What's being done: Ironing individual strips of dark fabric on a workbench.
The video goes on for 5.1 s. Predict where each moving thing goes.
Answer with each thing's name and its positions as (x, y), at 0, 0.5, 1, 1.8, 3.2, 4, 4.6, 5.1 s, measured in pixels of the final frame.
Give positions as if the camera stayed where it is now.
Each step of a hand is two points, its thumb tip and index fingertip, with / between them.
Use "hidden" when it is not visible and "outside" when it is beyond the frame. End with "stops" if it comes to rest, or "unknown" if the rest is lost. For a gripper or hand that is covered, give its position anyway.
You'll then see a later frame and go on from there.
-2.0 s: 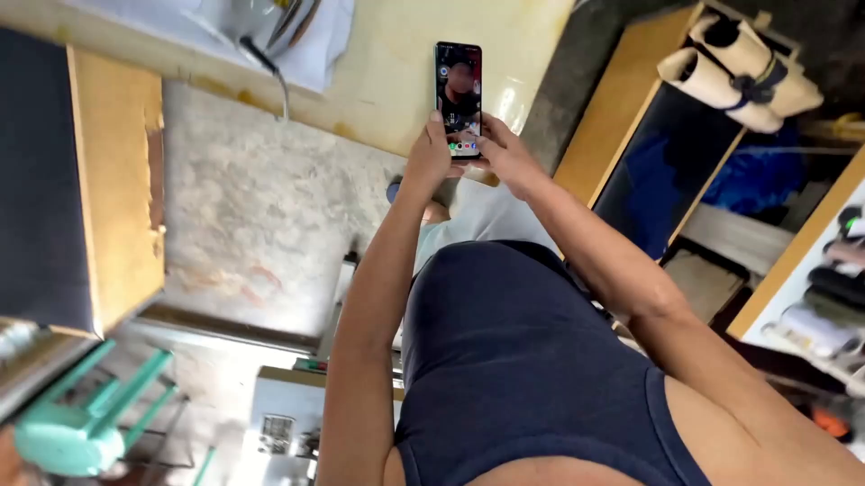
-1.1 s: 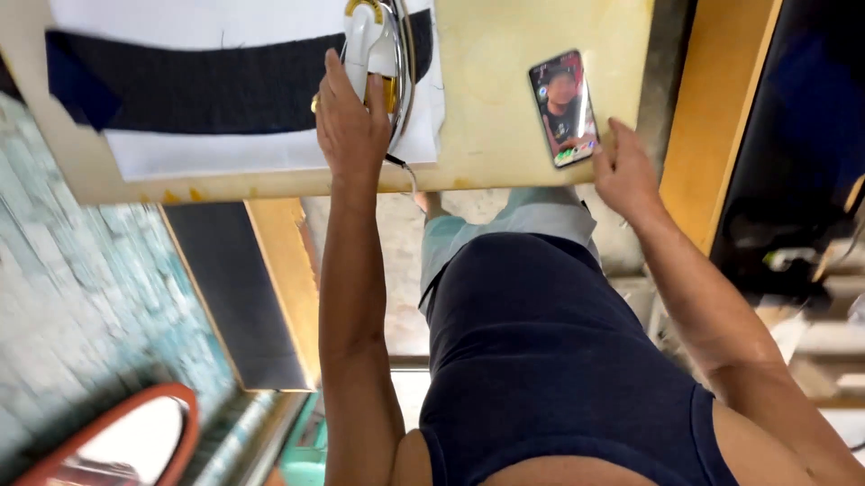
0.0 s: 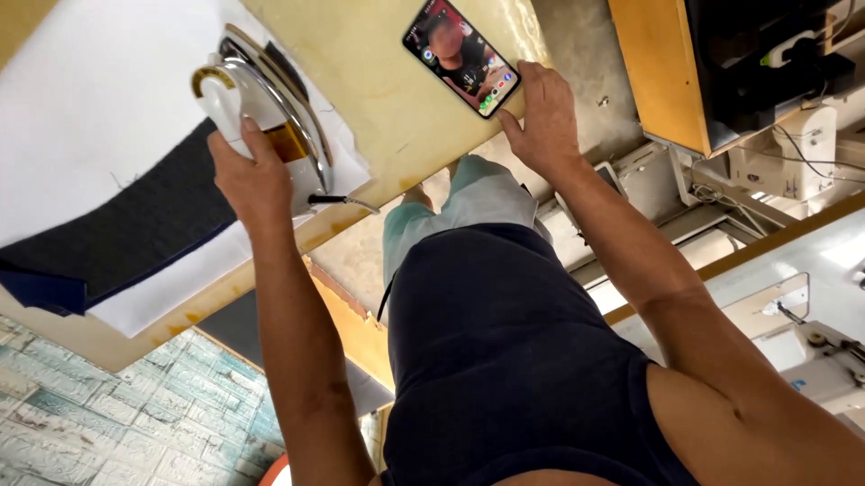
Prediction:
right hand: (500, 113)/(521, 63) (506, 113)/(519, 71) (509, 95)/(514, 71) (512, 96)/(517, 64) (487, 108)/(505, 63) (489, 110)/(509, 61) (488, 111)/(509, 59) (496, 108)/(508, 63)

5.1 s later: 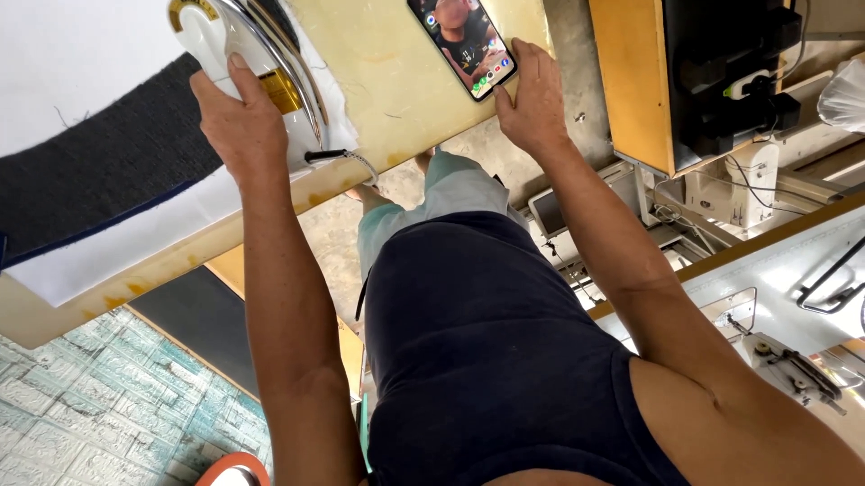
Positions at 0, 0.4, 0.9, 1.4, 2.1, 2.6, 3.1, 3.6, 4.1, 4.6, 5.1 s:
white and chrome clothes iron: (249, 65) (240, 56) (239, 58) (238, 50) (245, 60) (249, 61) (244, 52) (248, 55) (254, 64) stops
left hand: (232, 61)/(229, 76) (224, 49)/(223, 67) (225, 49)/(226, 68) (224, 44)/(224, 62) (225, 47)/(225, 62) (228, 49)/(228, 69) (222, 41)/(220, 52) (230, 48)/(230, 66) (239, 59)/(238, 75) stops
right hand: (497, 88)/(515, 42) (486, 88)/(511, 41) (467, 105)/(511, 40) (458, 108)/(503, 45) (484, 85)/(502, 44) (472, 86)/(502, 39) (500, 82)/(519, 43) (499, 91)/(514, 51) (502, 85)/(514, 47) (489, 95)/(513, 49) (489, 97)/(511, 52)

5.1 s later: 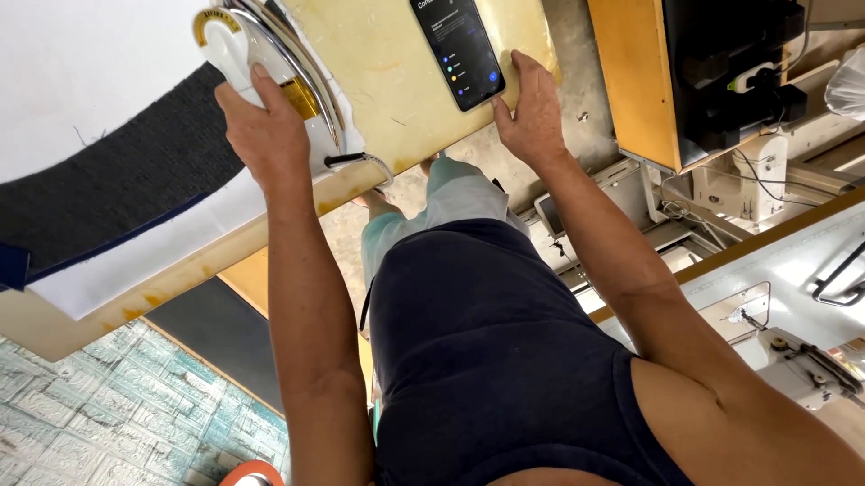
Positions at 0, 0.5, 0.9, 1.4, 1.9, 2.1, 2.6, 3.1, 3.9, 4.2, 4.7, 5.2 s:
left hand: (255, 71)/(253, 90) (256, 75)/(251, 89) (258, 79)/(251, 95) (259, 73)/(254, 91) (266, 76)/(258, 91) (263, 78)/(259, 95) (262, 69)/(257, 85) (255, 61)/(253, 81) (259, 65)/(261, 72) (268, 72)/(272, 83) (262, 66)/(266, 78) (265, 62)/(270, 74)
right hand: (494, 100)/(514, 55) (492, 69)/(509, 28) (493, 39)/outside (492, 34)/outside (495, 31)/outside (504, 35)/outside (473, 98)/(512, 39) (498, 114)/(524, 63) (510, 102)/(521, 66) (515, 77)/(521, 55) outside outside

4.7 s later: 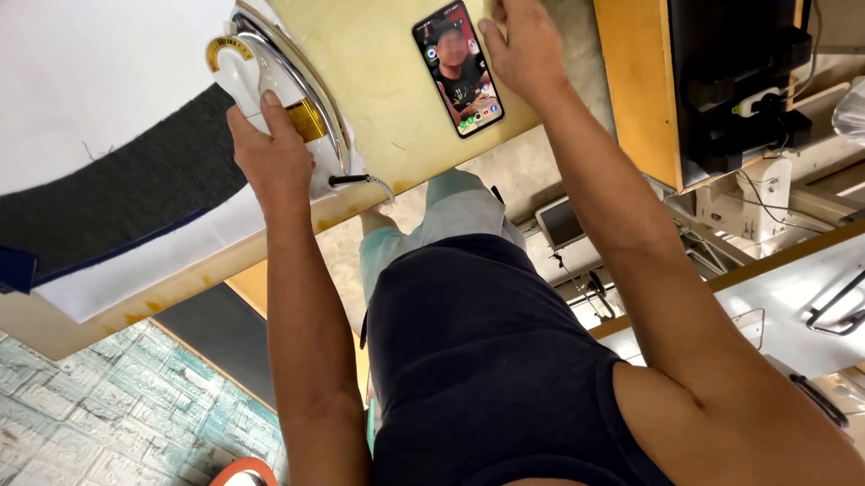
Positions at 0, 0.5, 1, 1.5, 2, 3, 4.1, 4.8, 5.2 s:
white and chrome clothes iron: (277, 99) (279, 98) (277, 100) (278, 103) (278, 97) (276, 86) (218, 220) (265, 264) (268, 257)
left hand: (264, 98)/(268, 106) (267, 94)/(272, 103) (266, 99)/(270, 110) (268, 103)/(270, 113) (267, 97)/(267, 108) (264, 83)/(265, 91) (207, 234)/(206, 237) (253, 277)/(250, 282) (258, 272)/(255, 280)
right hand: (487, 22)/(500, 22) (495, 26)/(495, 26) (517, 106)/(516, 74) (515, 109)/(518, 77) (502, 109)/(517, 74) (491, 124)/(515, 78) (475, 127)/(502, 88) (478, 79)/(485, 20) (471, 27)/(493, 12)

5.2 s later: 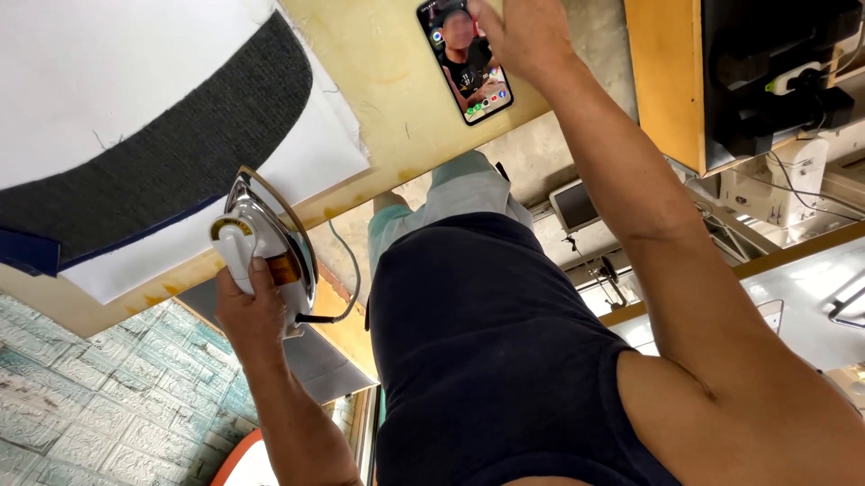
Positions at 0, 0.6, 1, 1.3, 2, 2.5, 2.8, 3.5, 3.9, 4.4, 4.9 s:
white and chrome clothes iron: (268, 246) (261, 241) (257, 240) (260, 236) (261, 242) (236, 247) (205, 240) (222, 234) (248, 219) (255, 219) (250, 225)
left hand: (257, 261)/(256, 268) (253, 258)/(249, 265) (251, 258)/(244, 261) (254, 254)/(246, 261) (259, 258)/(246, 266) (231, 266)/(220, 270) (202, 261)/(193, 267) (219, 254)/(206, 260) (246, 239)/(233, 244) (256, 237)/(243, 240) (252, 242)/(238, 242)
right hand: (472, 4)/outside (504, 71)/outside (502, 97)/(506, 24) (493, 89)/(497, 4) unknown

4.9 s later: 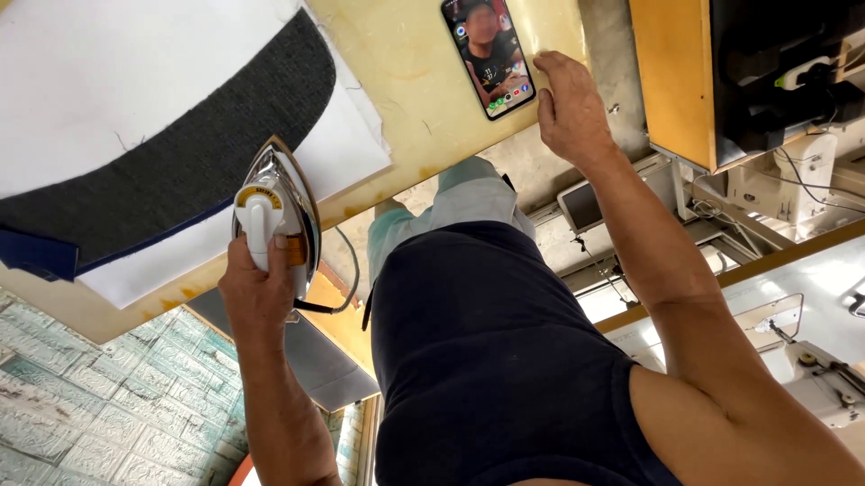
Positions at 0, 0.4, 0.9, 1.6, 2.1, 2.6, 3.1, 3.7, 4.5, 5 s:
white and chrome clothes iron: (277, 220) (270, 232) (232, 246) (247, 257) (220, 273) (165, 302) outside outside outside outside
left hand: (280, 237)/(265, 238) (272, 249)/(258, 253) (230, 275)/(225, 282) (239, 287)/(231, 300) (214, 304)/(203, 308) (149, 343)/(129, 347) outside outside outside outside
right hand: (546, 93)/(535, 60) (551, 100)/(542, 72) (557, 103)/(548, 75) (523, 134)/(503, 101) (536, 143)/(518, 123) (513, 157)/(506, 135) (416, 208)/(410, 188) (397, 235)/(401, 213) (359, 129)/(371, 107) (312, 104)/(333, 81)

